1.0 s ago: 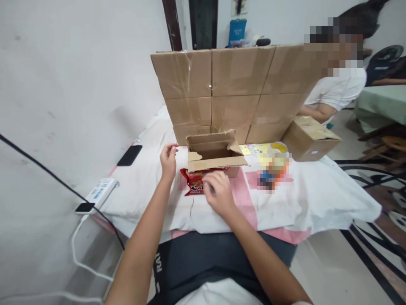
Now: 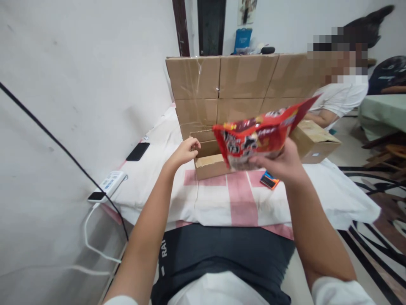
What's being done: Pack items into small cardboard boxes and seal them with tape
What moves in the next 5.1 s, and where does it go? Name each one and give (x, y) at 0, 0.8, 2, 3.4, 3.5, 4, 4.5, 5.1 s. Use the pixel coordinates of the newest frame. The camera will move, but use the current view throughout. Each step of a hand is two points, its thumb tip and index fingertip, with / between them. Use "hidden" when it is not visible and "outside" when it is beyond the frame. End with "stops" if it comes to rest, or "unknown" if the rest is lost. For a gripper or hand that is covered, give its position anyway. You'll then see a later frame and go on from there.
small cardboard box: (219, 157) (217, 164) (217, 168) (222, 165) stops
red snack bag: (260, 137) (215, 162) (215, 162) hidden hidden hidden hidden hidden
orange and blue tape dispenser: (270, 179) (270, 179) (270, 179) (267, 190) (261, 197) (264, 199) (269, 197) (286, 195)
right hand: (245, 159)/(243, 138) (221, 148)/(217, 146) unknown

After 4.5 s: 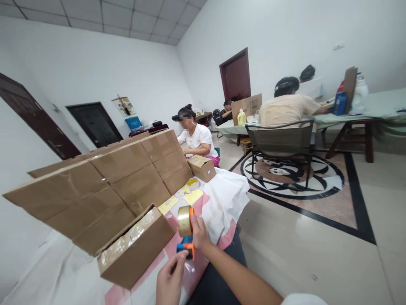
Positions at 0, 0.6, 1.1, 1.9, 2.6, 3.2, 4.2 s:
small cardboard box: (135, 248) (135, 248) (135, 248) (135, 248) (135, 248) (135, 248) (141, 240)
orange and blue tape dispenser: (186, 231) (190, 220) (194, 237) (190, 205) (181, 209) stops
strip of clear tape: hidden hidden hidden (115, 262) (121, 282) (121, 289) (127, 234)
left hand: (185, 252)/(187, 255) (190, 258)/(187, 278) (174, 276)/(174, 292) (116, 270)/(115, 267) (123, 290)/(123, 286) (126, 293)/(128, 286) (133, 254)/(128, 234)
right hand: (193, 212)/(190, 225) (200, 200)/(196, 208) (201, 209)/(200, 216) (193, 190)/(195, 194) (113, 276)/(119, 273) (109, 290)/(120, 288) (128, 230)/(131, 228)

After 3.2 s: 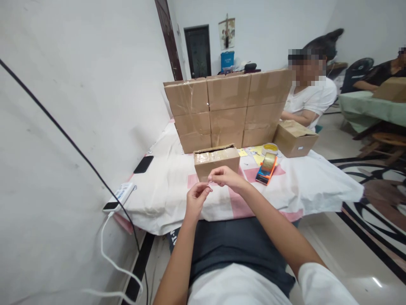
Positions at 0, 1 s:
strip of clear tape: (209, 183) (211, 154)
left hand: (210, 187)/(209, 184) (212, 169)/(213, 155)
right hand: (207, 179)/(209, 182) (212, 153)/(213, 152)

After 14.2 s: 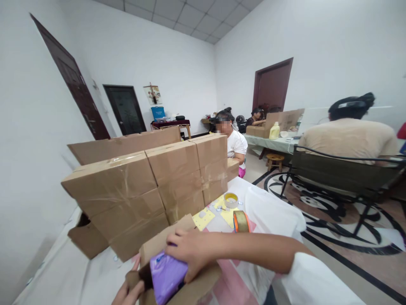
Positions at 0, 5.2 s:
small cardboard box: (174, 267) (185, 268)
left hand: (143, 273)/(141, 264) outside
right hand: (181, 286)/(166, 255) outside

